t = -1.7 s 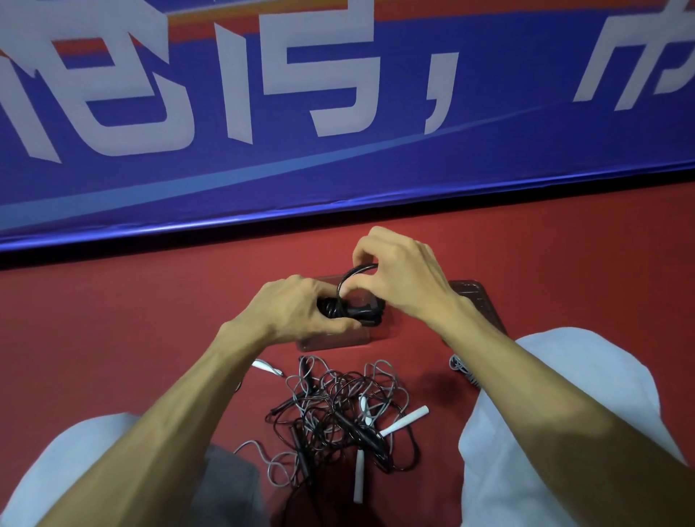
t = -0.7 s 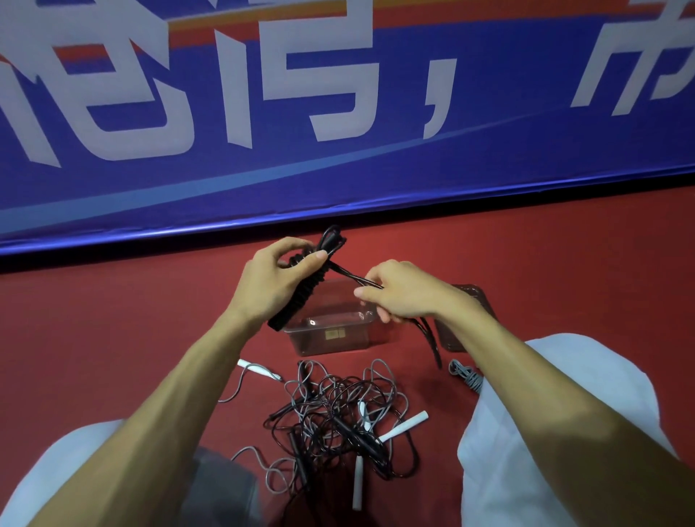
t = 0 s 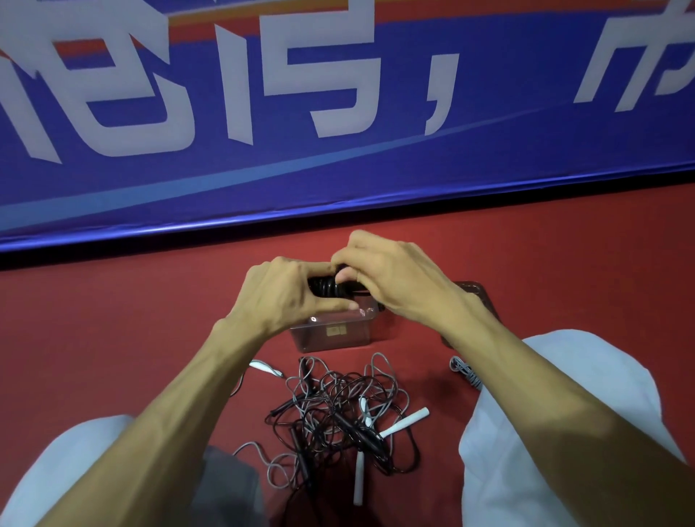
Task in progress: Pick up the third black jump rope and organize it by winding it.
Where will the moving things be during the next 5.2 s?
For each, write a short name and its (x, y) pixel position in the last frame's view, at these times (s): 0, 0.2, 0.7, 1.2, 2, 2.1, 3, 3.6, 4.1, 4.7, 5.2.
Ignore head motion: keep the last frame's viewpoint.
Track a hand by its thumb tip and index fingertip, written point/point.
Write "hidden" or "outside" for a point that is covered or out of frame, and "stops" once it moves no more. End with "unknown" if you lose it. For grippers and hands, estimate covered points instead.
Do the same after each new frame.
black jump rope: (325, 287) (333, 285) (328, 280) (328, 282) (313, 277) (314, 278) (320, 268) (328, 259) (340, 267) (329, 291) (321, 292)
left hand: (360, 306)/(345, 271) (359, 299)/(354, 265) (350, 268)/(363, 259) (343, 255)/(347, 215) (317, 245)/(330, 263) (317, 247)/(329, 261) (348, 263)/(341, 243) (344, 262)/(340, 233) (353, 271)/(357, 229) (343, 263)/(349, 230) (345, 288)/(355, 264)
right hand: (335, 273)/(336, 265) (349, 249)/(358, 249) (380, 249)/(378, 271) (360, 270)/(365, 288) (363, 231)/(367, 212) (360, 232)/(361, 220) (355, 234)/(345, 239) (356, 243)/(362, 234) (353, 243)/(370, 248) (358, 247)/(359, 231) (356, 250)/(349, 258)

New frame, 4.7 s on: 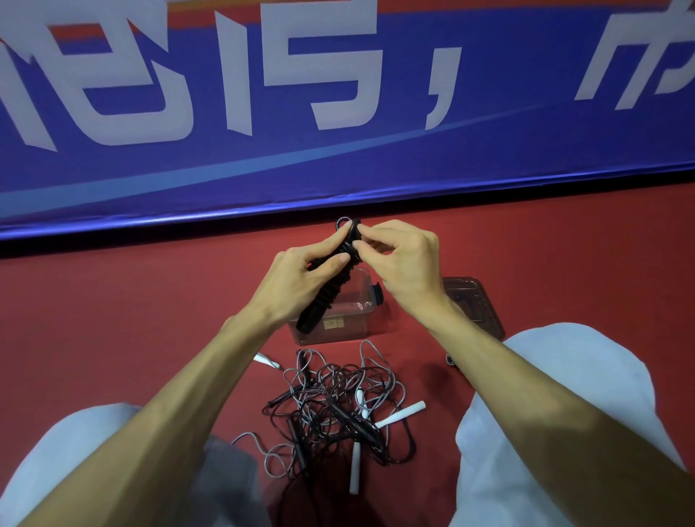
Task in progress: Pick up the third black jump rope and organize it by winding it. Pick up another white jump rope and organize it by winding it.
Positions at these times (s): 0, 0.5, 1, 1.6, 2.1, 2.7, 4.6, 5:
black jump rope: (330, 283) (321, 284) (327, 292) (336, 293) (337, 282) (328, 265) hidden (475, 346)
white-handled jump rope with grey cord: (401, 414) (401, 414) (401, 414) (401, 414) (401, 414) (401, 414) (401, 414) (391, 386)
left hand: (344, 255)/(351, 221) (346, 280)/(356, 256) (350, 296)/(365, 276) (350, 287)/(357, 264) (348, 257)/(345, 249) (329, 233)/(335, 236) (410, 350)/(419, 347) (378, 372)/(387, 373)
right hand: (359, 239)/(361, 223) (357, 242)/(350, 250) (350, 262)/(352, 269) (362, 240)/(384, 256) (398, 208)/(402, 221) (402, 209)/(383, 222) unknown

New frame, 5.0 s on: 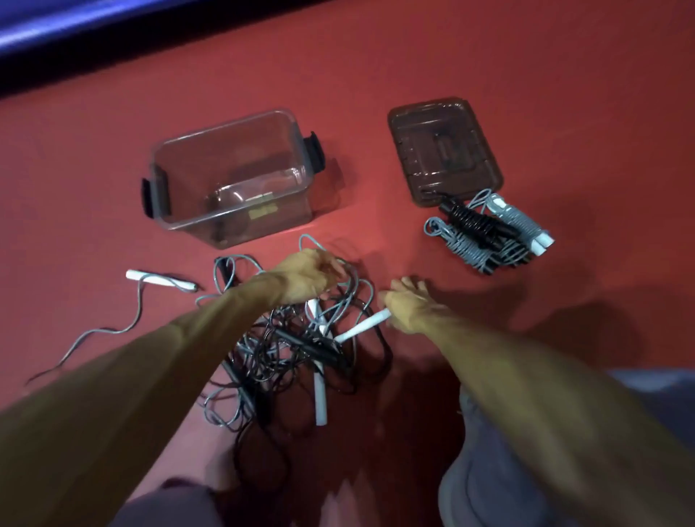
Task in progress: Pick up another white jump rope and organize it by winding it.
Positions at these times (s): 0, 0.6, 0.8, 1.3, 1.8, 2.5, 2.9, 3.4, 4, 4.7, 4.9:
white-handled jump rope with grey cord: (352, 301) (305, 251) (188, 175) hidden hidden hidden outside hidden hidden outside outside
left hand: (328, 285)/(342, 284) (245, 276)/(243, 242) (158, 245)/(169, 224) unknown

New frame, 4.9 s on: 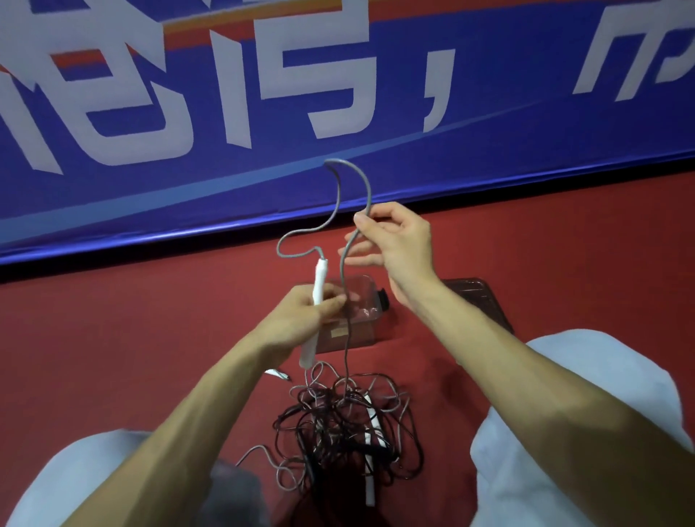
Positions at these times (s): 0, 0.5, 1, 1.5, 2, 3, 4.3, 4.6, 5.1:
white-handled jump rope with grey cord: (316, 304) (304, 296) (249, 262) (284, 292) (308, 293) (255, 280) (240, 265) (292, 287) (301, 291)
left hand: (343, 299)/(357, 301) (326, 270)/(338, 276) (247, 215)/(259, 212) (292, 249)/(312, 261) (333, 283)/(344, 295) (263, 252)/(275, 250) (242, 222)/(253, 215) (321, 280)/(332, 286) (332, 272)/(337, 278)
right hand: (355, 219)/(359, 221) (363, 265)/(351, 258) (326, 324)/(322, 326) (343, 256)/(342, 253) (361, 236)/(360, 242) (331, 315)/(331, 321) (327, 274)/(327, 262) (337, 242)/(338, 233) (377, 211)/(379, 220)

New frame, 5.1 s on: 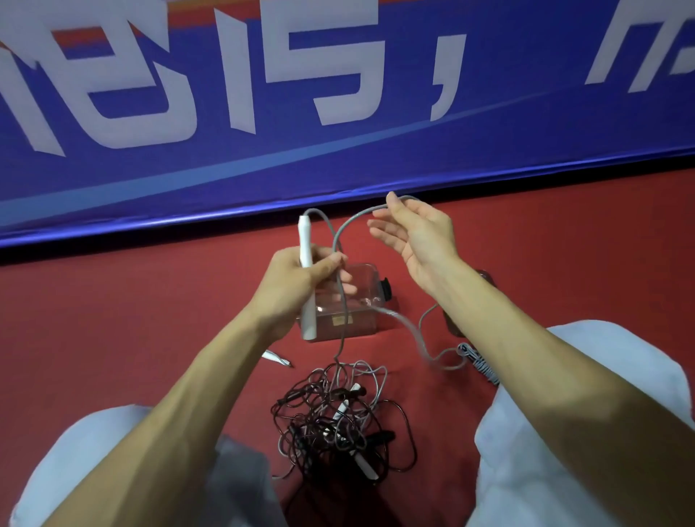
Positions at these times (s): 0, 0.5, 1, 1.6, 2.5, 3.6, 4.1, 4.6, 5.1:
white-handled jump rope with grey cord: (307, 275) (272, 250) (247, 239) (323, 280) (259, 249) (321, 285) (270, 250) (259, 251) (316, 286)
left hand: (339, 257)/(344, 263) (278, 206)/(288, 210) (250, 199)/(258, 192) (348, 277)/(361, 283) (264, 209)/(275, 202) (355, 280)/(363, 287) (279, 205)/(288, 203) (252, 205)/(278, 208) (343, 283)/(360, 281)
right hand: (386, 196)/(387, 205) (340, 272)/(323, 267) (340, 263)/(332, 258) (385, 195)/(383, 186) (328, 285)/(320, 278) (398, 184)/(390, 194) (348, 290)/(323, 277) (339, 247)/(334, 244) (394, 181)/(393, 180)

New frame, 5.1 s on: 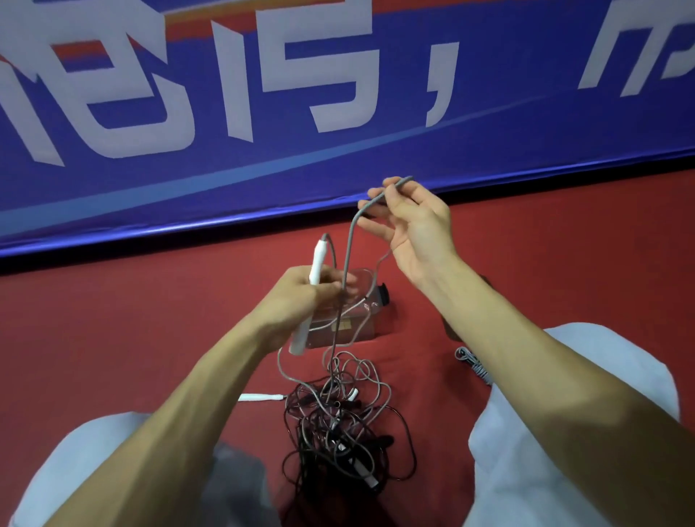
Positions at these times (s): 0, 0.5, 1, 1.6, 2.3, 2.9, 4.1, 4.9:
white-handled jump rope with grey cord: (311, 292) (298, 277) (260, 260) (308, 294) (304, 281) (255, 257) (338, 309) (318, 273)
left hand: (338, 289)/(354, 286) (318, 241)/(329, 243) (260, 222)/(267, 218) (331, 295)/(341, 292) (329, 251)/(335, 265) (250, 211)/(263, 218) (358, 295)/(360, 303) (329, 270)/(315, 274)
right hand: (385, 188)/(385, 187) (365, 244)/(361, 235) (324, 293)/(317, 298) (364, 212)/(361, 217) (369, 217)/(358, 234) (335, 309)/(324, 308) (399, 203)/(400, 200) (339, 229)/(344, 249)

